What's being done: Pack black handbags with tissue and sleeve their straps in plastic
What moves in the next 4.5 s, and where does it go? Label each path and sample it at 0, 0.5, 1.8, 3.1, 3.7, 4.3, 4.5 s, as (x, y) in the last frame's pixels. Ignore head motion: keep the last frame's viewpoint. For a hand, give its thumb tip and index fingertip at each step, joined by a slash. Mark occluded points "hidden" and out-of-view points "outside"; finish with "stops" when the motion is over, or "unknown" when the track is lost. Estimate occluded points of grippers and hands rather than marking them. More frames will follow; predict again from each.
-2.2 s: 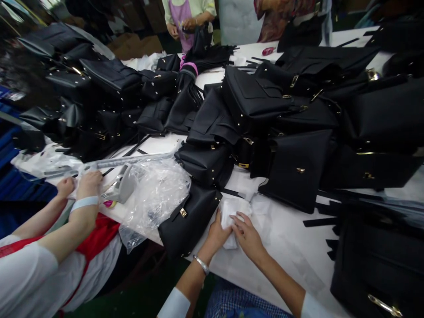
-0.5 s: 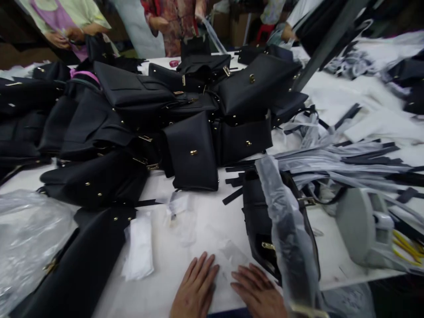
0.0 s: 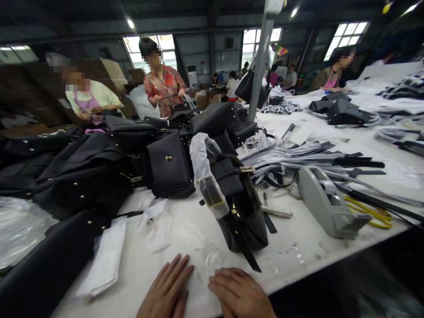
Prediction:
black handbag with plastic-wrapped handle: (237, 203) (235, 206) (249, 254) (234, 249) (241, 239) (243, 241) (242, 243)
small clear plastic sleeve: (204, 256) (204, 256) hidden outside outside outside outside
left hand: (183, 292)/(193, 269) (177, 267)/(179, 259) (296, 231)/(275, 231) outside outside outside outside
right hand: (221, 294)/(207, 289) (261, 268)/(256, 247) outside outside outside outside outside

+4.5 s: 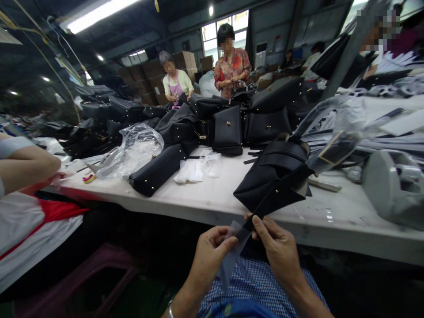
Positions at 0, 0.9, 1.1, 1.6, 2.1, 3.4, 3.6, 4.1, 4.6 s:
black handbag with plastic-wrapped handle: (275, 177) (267, 172) (269, 172) (270, 174) (278, 169) (276, 168) (278, 167) (278, 167) (270, 168)
small clear plastic sleeve: (232, 250) (245, 222) (244, 215) (250, 220) (254, 211) (251, 216) (250, 213) (250, 215) (252, 210)
left hand: (240, 238)/(238, 232) (258, 198)/(255, 200) (258, 202)/(255, 204) (260, 200)/(258, 202) (272, 196)/(266, 196) (259, 191)/(257, 197) (260, 194)/(257, 198) (261, 190)/(259, 195) (254, 198)/(255, 203)
right hand: (252, 219)/(250, 232) (255, 193)/(253, 193) (261, 188)/(259, 195) (271, 192)/(260, 179) (280, 196)/(271, 184) (264, 202)/(262, 203) (267, 204)/(264, 207) (264, 196)/(261, 207) (269, 194)/(265, 207)

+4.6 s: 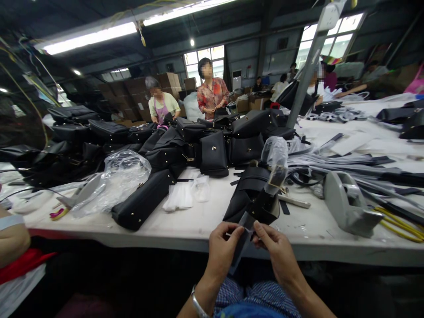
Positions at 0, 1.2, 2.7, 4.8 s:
small clear plastic sleeve: (242, 240) (243, 238) (242, 233) (237, 231)
left hand: (242, 228)/(243, 232) (241, 227)/(243, 231) (239, 256)/(249, 245) (242, 239)/(240, 245)
right hand: (254, 224)/(252, 235) (252, 221)/(252, 236) (246, 224)/(247, 233) (338, 234)/(333, 236)

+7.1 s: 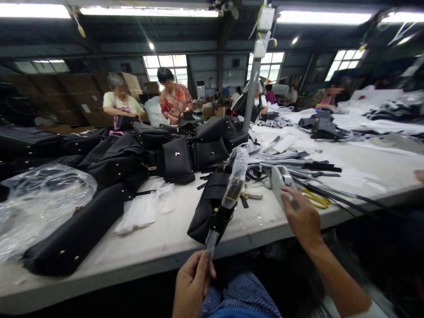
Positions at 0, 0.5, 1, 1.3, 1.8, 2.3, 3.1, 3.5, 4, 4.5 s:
right hand: (284, 196)/(281, 189) (296, 182)/(295, 187) (298, 208)/(301, 213) (250, 238)/(248, 242) (215, 245)/(216, 254) (216, 246)/(216, 246) (204, 245)/(206, 246) (208, 240)/(204, 247) (219, 247)/(220, 244) (206, 245)/(206, 242)

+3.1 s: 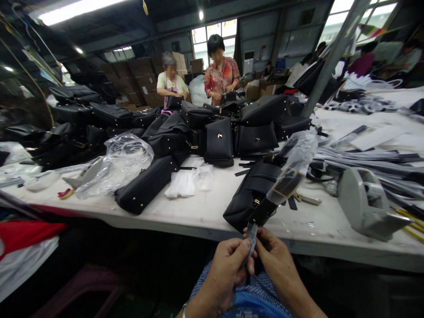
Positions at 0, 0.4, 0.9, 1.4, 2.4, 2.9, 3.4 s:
black handbag with plastic-wrapped handle: (255, 196) (254, 195) (256, 198) (256, 197) (282, 209) (283, 186) (263, 192)
left hand: (252, 238)/(256, 255) (250, 238)/(255, 255) (249, 239)/(256, 257) (253, 243)/(255, 265) unknown
right hand: (247, 235)/(246, 235) (252, 231)/(243, 235) (264, 243)/(261, 239) (253, 237)/(248, 232) (269, 97)/(272, 118) (268, 124)/(267, 126) (312, 184)/(323, 174)

